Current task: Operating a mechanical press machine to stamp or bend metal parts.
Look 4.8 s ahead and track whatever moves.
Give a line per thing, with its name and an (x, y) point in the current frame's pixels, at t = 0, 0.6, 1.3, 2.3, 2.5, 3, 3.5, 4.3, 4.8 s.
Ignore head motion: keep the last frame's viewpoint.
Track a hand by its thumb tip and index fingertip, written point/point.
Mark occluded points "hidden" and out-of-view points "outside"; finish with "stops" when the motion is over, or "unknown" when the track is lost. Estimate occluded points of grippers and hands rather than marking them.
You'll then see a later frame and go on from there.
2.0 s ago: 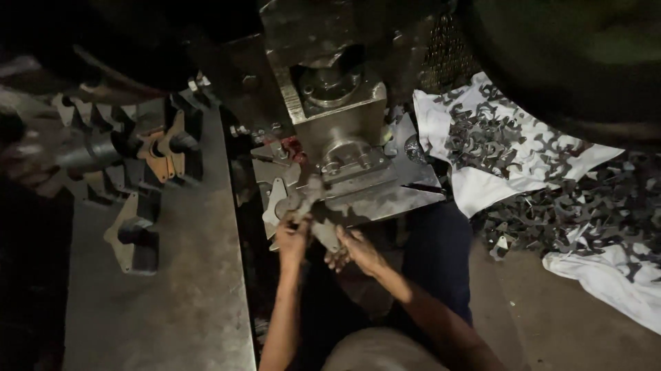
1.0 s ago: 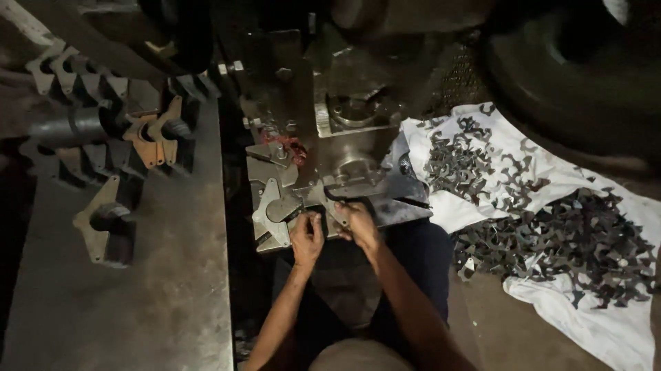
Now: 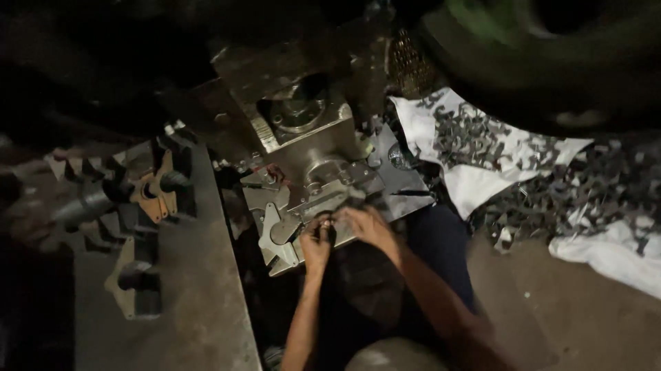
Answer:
grey notched metal plate: (268, 237) (268, 237) (271, 245) (274, 234) (316, 231) (315, 218) (330, 240) (324, 214) (324, 207)
left hand: (327, 222)/(329, 217) (327, 230)/(328, 225) (272, 246)/(271, 258) (274, 240)/(264, 244) (308, 234)/(302, 238) (314, 231)/(313, 234) (316, 242)/(305, 236) (329, 235)/(331, 229) (279, 246)/(256, 247)
right hand: (348, 217)/(339, 213) (353, 210)/(343, 206) (365, 206)/(354, 193) (353, 248)/(348, 251) (346, 251)/(337, 268) (333, 223)/(335, 236) (341, 215)/(329, 240) (346, 226)/(340, 221) (353, 222)/(343, 217)

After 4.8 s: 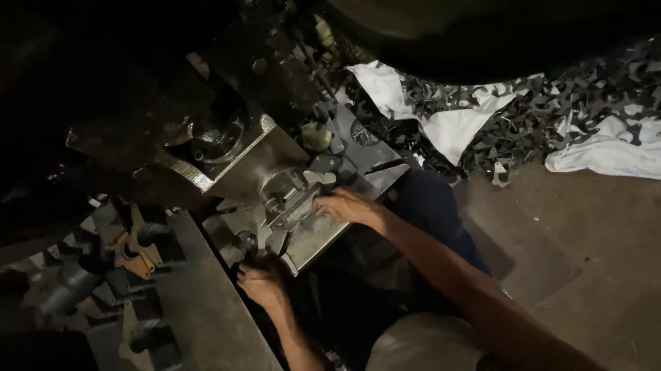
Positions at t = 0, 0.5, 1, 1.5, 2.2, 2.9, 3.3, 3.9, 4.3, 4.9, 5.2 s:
grey notched metal plate: (294, 206) (302, 203) (355, 159) hidden hidden hidden hidden hidden hidden hidden hidden
grey notched metal plate: (264, 255) (266, 246) (264, 249) (302, 226) (294, 218) (307, 233) (300, 213) (302, 215) (352, 165) hidden hidden
left hand: (265, 255)/(242, 264) (267, 253)/(258, 273) (265, 264)/(257, 267) (296, 220)/(299, 226) (299, 240)/(297, 241) (300, 230)/(302, 227) (303, 245)/(304, 240) (303, 245)/(299, 241) (301, 243)/(298, 239) (315, 238)/(313, 229) (265, 305)/(259, 298)
right hand: (328, 212)/(316, 210) (321, 200)/(319, 172) (374, 148)/(366, 150) (320, 222)/(321, 234) (315, 208)/(309, 217) (326, 235)/(323, 238) (330, 217)/(319, 216) (326, 203)/(316, 191) (365, 161)/(353, 164) (335, 236)/(332, 239) (335, 229)/(327, 223)

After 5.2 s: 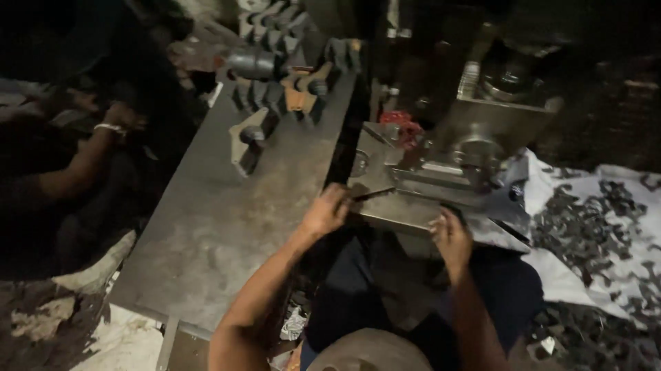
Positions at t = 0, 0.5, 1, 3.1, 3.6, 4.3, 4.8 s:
stack of notched metal plates: (248, 139) (248, 139) (231, 141) (355, 183) (357, 174) (356, 163) (349, 163)
left hand: (345, 203)/(347, 194) (235, 185)/(226, 182) (219, 184)/(213, 179) (357, 184)/(346, 182) (359, 167)/(349, 164) (351, 155)/(339, 152) (352, 149)/(339, 149)
right hand: (438, 217)/(436, 207) (275, 210)/(283, 176) (231, 178)/(220, 149) (347, 224)/(337, 223) (352, 205)/(349, 202) (391, 215)/(379, 214) (377, 220)/(370, 220)

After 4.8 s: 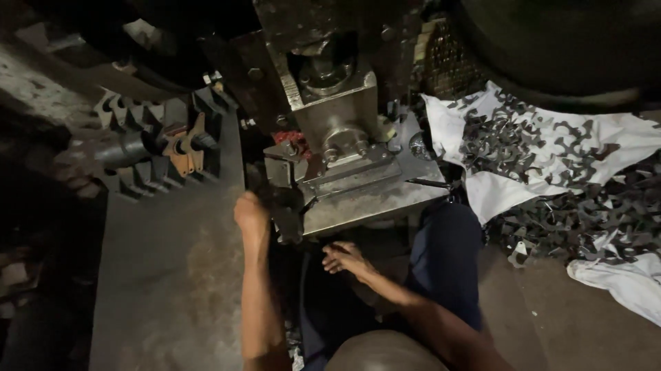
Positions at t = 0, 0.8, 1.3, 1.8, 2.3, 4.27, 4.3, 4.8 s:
grey notched metal plate: (275, 196) (336, 200) (328, 189) (334, 194) (342, 182) hidden hidden hidden
grey notched metal plate: hidden (269, 204) (269, 204) (269, 204) (269, 204) (267, 189) (264, 188) (316, 198)
left hand: (272, 194)/(260, 200) (322, 205)/(328, 216) (328, 210)/(330, 211) (331, 211)/(330, 211) (331, 197)/(330, 183) (282, 200)/(268, 196) (286, 200)/(268, 193) (308, 193)/(311, 201)
right hand: (330, 246)/(324, 250) (353, 214)/(348, 228) (346, 199)/(342, 216) (344, 198)/(340, 213) (367, 187)/(358, 182) unknown

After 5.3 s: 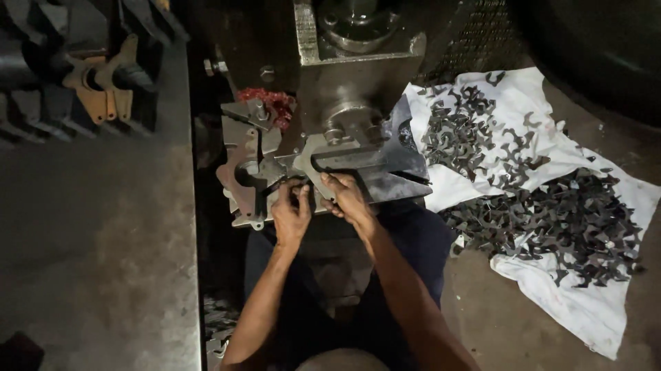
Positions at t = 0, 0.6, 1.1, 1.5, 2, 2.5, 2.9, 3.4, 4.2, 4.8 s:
grey notched metal plate: (309, 167) (311, 172) (313, 169) (315, 167) (317, 164) (318, 158) (325, 157) (323, 156) (339, 160) hidden
right hand: (325, 174)/(318, 187) (333, 167)/(320, 176) (343, 170)/(332, 161) unknown

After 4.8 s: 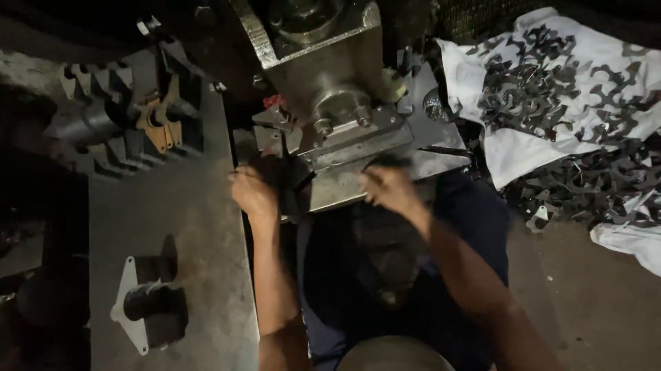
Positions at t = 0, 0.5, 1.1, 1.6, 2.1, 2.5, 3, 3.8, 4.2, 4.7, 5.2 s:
rusty brown notched metal plate: (268, 175) (328, 181) (309, 172) (329, 180) (329, 168) (342, 150) (337, 141) (338, 147) (347, 150) (341, 203) (341, 217)
left hand: (256, 175)/(256, 176) (323, 173)/(324, 184) (321, 182)/(318, 185) (322, 188)/(312, 182) (319, 163)/(320, 163) (341, 172)/(344, 168) (344, 174)/(343, 171) (342, 178)/(341, 174) (342, 180)/(342, 177) (356, 175)/(348, 170) (346, 173)/(345, 171)
right hand: (363, 179)/(362, 180) (345, 190)/(339, 200) (337, 172)/(336, 187) (345, 160)/(335, 178) (376, 159)/(359, 159) (354, 173)/(349, 171) (360, 166)/(349, 160) (352, 158)/(363, 134) (367, 152)/(360, 147) (360, 202)/(360, 196) (364, 222)/(355, 219)

